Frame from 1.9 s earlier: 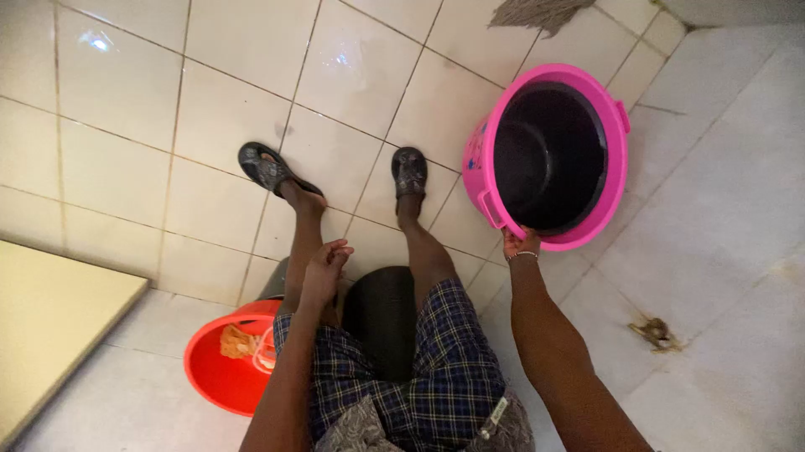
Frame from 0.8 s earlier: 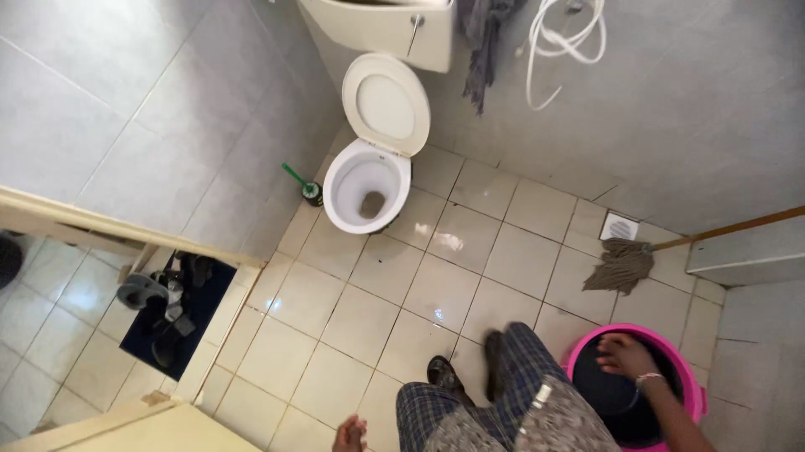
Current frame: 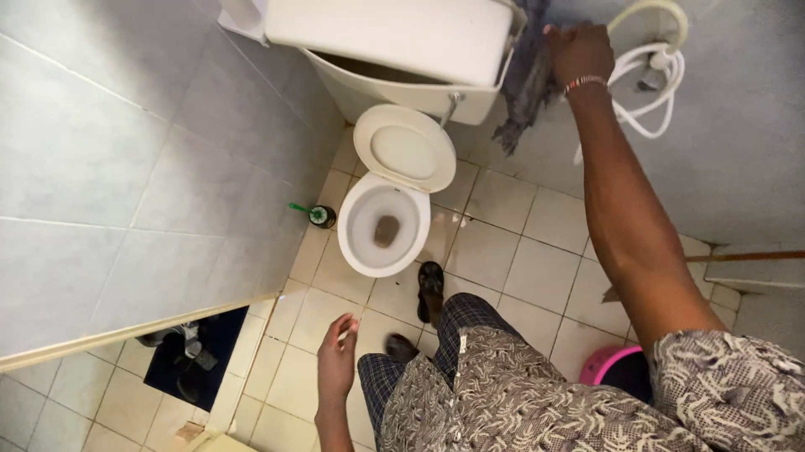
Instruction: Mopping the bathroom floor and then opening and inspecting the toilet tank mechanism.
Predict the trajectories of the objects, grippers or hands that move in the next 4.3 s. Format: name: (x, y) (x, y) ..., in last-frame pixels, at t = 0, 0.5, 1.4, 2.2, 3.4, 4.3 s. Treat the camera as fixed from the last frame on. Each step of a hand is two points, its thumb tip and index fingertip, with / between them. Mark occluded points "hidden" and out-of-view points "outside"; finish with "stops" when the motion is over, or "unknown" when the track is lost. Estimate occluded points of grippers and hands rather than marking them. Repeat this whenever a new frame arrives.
tattered grey rag: (531, 73) (537, 70) (520, 199) (460, 288) (449, 269) (291, 283)
left hand: (356, 322)/(353, 311) (310, 333)/(306, 329) (440, 275)/(374, 161) (410, 267)/(408, 237) (431, 275)/(433, 274) (291, 268)/(280, 256)
right hand: (547, 29)/(569, 39) (570, 23)/(584, 30) (535, 201)/(556, 171) (425, 287)/(431, 227) (409, 214)/(425, 201) (305, 260)/(308, 253)

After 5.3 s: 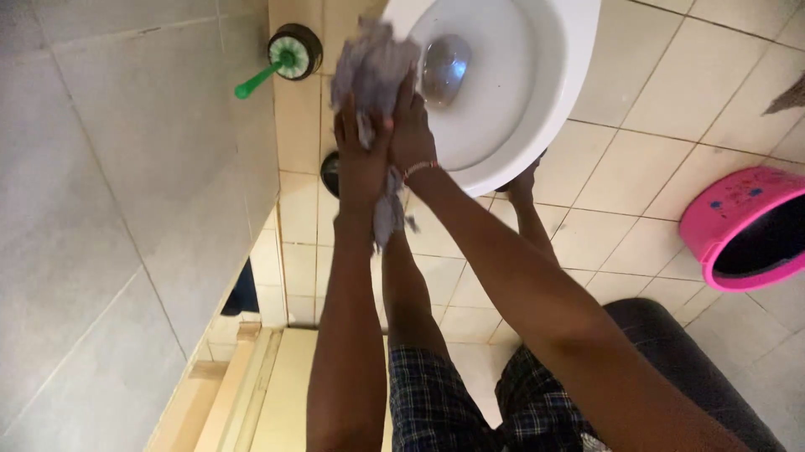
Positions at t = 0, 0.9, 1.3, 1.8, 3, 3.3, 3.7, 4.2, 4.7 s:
tattered grey rag: (375, 82) (461, 39) (592, 80) (518, 163) (511, 57) (521, 57) (587, 53) (607, 30) (598, 86)
left hand: (392, 120)/(348, 89) (462, 33)/outside (583, 25)/(544, 24) (509, 161)/(491, 145) (456, 39)/(430, 18) outside (544, 3)/(521, 6) outside (567, 62)/(530, 69)
right hand: (379, 109)/(418, 59) (474, 39)/outside (600, 63)/(630, 33) (498, 191)/(552, 150) (517, 89)/(539, 53) (532, 41)/outside (606, 56)/outside outside (618, 78)/(628, 28)

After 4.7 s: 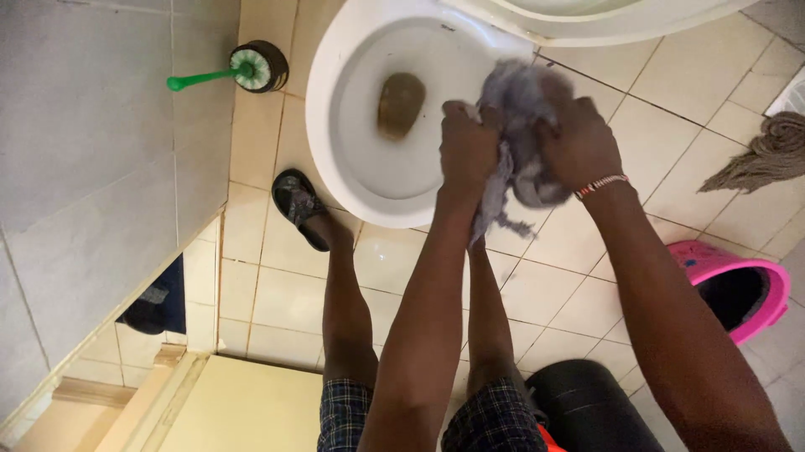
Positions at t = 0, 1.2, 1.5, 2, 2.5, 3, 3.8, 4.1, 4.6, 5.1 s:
tattered grey rag: (522, 132) (403, 233) (365, 218) (313, 135) (447, 150) (490, 122) (452, 301) (438, 296) (440, 319) (683, 367)
left hand: (493, 104)/(464, 108) (366, 230)/(353, 225) (315, 208)/(307, 206) (294, 80)/(279, 67) (421, 101)/(404, 84) (458, 143)/(450, 139) (443, 302)/(436, 277) (406, 287)/(417, 252) (430, 330)/(416, 285) outside
right hand: (540, 126)/(548, 82) (394, 249)/(413, 210) (344, 236)/(369, 193) (294, 138)/(335, 113) (437, 156)/(449, 129) (485, 146)/(507, 114) (459, 185)/(472, 154) unknown

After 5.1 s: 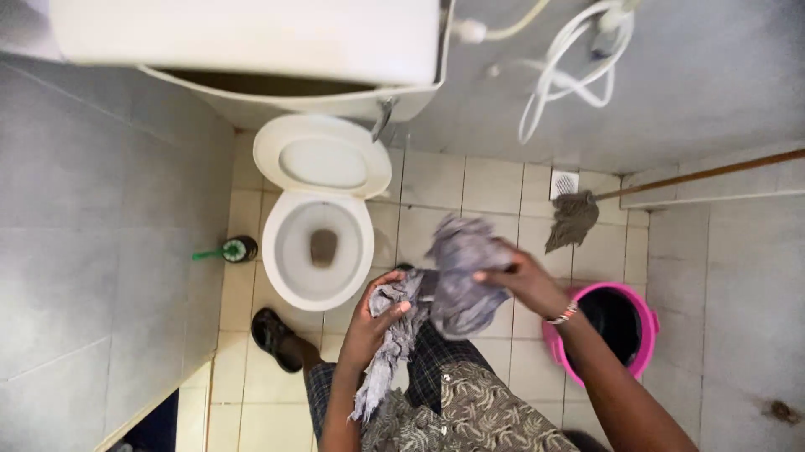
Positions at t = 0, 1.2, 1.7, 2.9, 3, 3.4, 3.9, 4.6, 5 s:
tattered grey rag: (447, 286) hidden (554, 14) stops
white toilet tank lid: (249, 35) (249, 35) (249, 35) (249, 35) (249, 35) (249, 35) (301, 11) outside outside
chrome flush handle: (381, 119) (381, 119) (389, 128) (416, 117) (422, 111) (414, 118) stops
left hand: (409, 306)/(399, 275) (449, 230)/(442, 212) (253, 403)/(253, 399) (224, 378)/(226, 374) (230, 372)/(233, 368) (238, 360)/(242, 355) (295, 73)/(310, 69) outside outside

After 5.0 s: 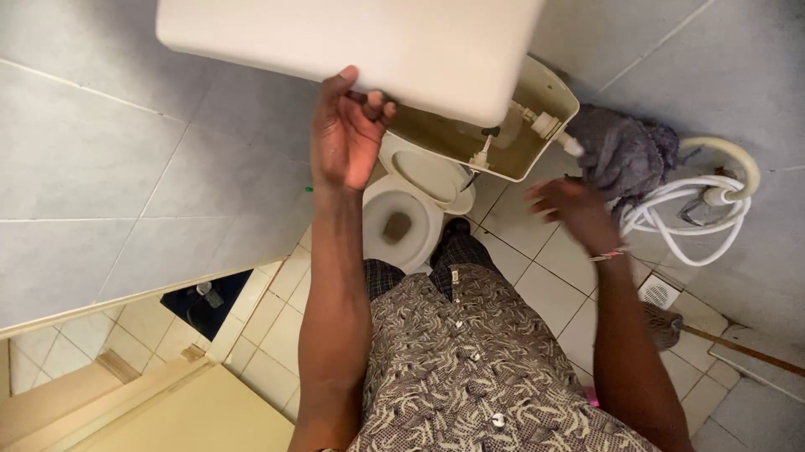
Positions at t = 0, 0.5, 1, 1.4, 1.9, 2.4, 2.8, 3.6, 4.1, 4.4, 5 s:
white toilet tank lid: (352, 48) (297, 82) (280, 78) (247, 119) (278, 142) (364, 268) (324, 345) (390, 319) stops
chrome flush handle: (469, 180) (451, 176) (451, 179) (457, 178) (470, 178) stops
left hand: (344, 74)/(355, 71) (284, 100)/(295, 100) (263, 104)/(277, 105) (269, 187)/(281, 198) (299, 235)/(296, 223) (294, 333)/(289, 313) (287, 253)/(281, 229) (466, 127)/(472, 116) (482, 137)/(490, 118) (481, 133)/(482, 130) (489, 133)/(489, 134)
right hand: (545, 184)/(532, 186) (465, 167)/(444, 167) (470, 170)/(453, 172) (460, 176)/(452, 170) (455, 195)/(455, 188) (419, 249)/(410, 179) (347, 376)/(355, 329) (487, 136)/(500, 107) (478, 134)/(486, 123) (479, 129)/(489, 121) (480, 129)/(492, 118)

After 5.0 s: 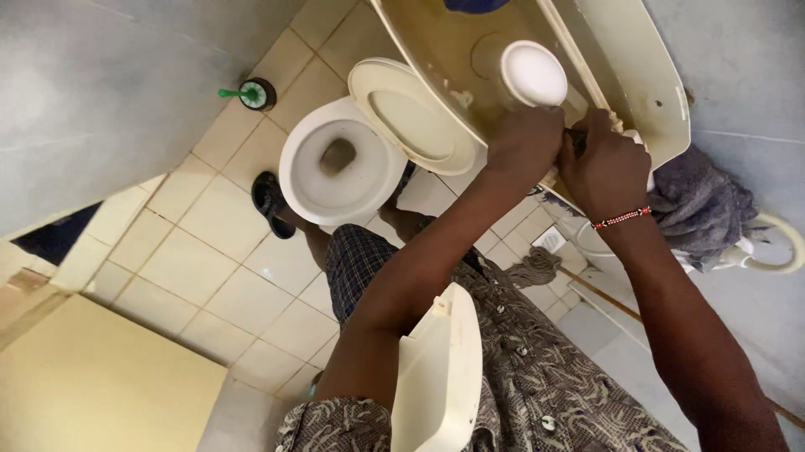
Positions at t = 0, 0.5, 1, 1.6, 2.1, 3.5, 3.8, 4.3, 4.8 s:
black flush lever link: (575, 138) (577, 136) (560, 131) (567, 134) (564, 130) (579, 131) (586, 103) (576, 111) (570, 113)
left hand: (553, 133)/(549, 132) (550, 134)/(547, 135) (543, 140)/(538, 135) (548, 141)/(545, 132) (545, 136)/(541, 132) (566, 134)/(560, 129) (565, 117)/(560, 111) (573, 112)/(560, 103) (543, 130)/(560, 107)
right hand: (559, 138)/(582, 130) (561, 136)/(574, 131) (559, 136)/(563, 140) (565, 139)/(570, 133) (561, 143)/(569, 135) (557, 159)/(620, 109) (553, 166)/(619, 107) (597, 127)/(616, 105) (590, 110)/(600, 98)

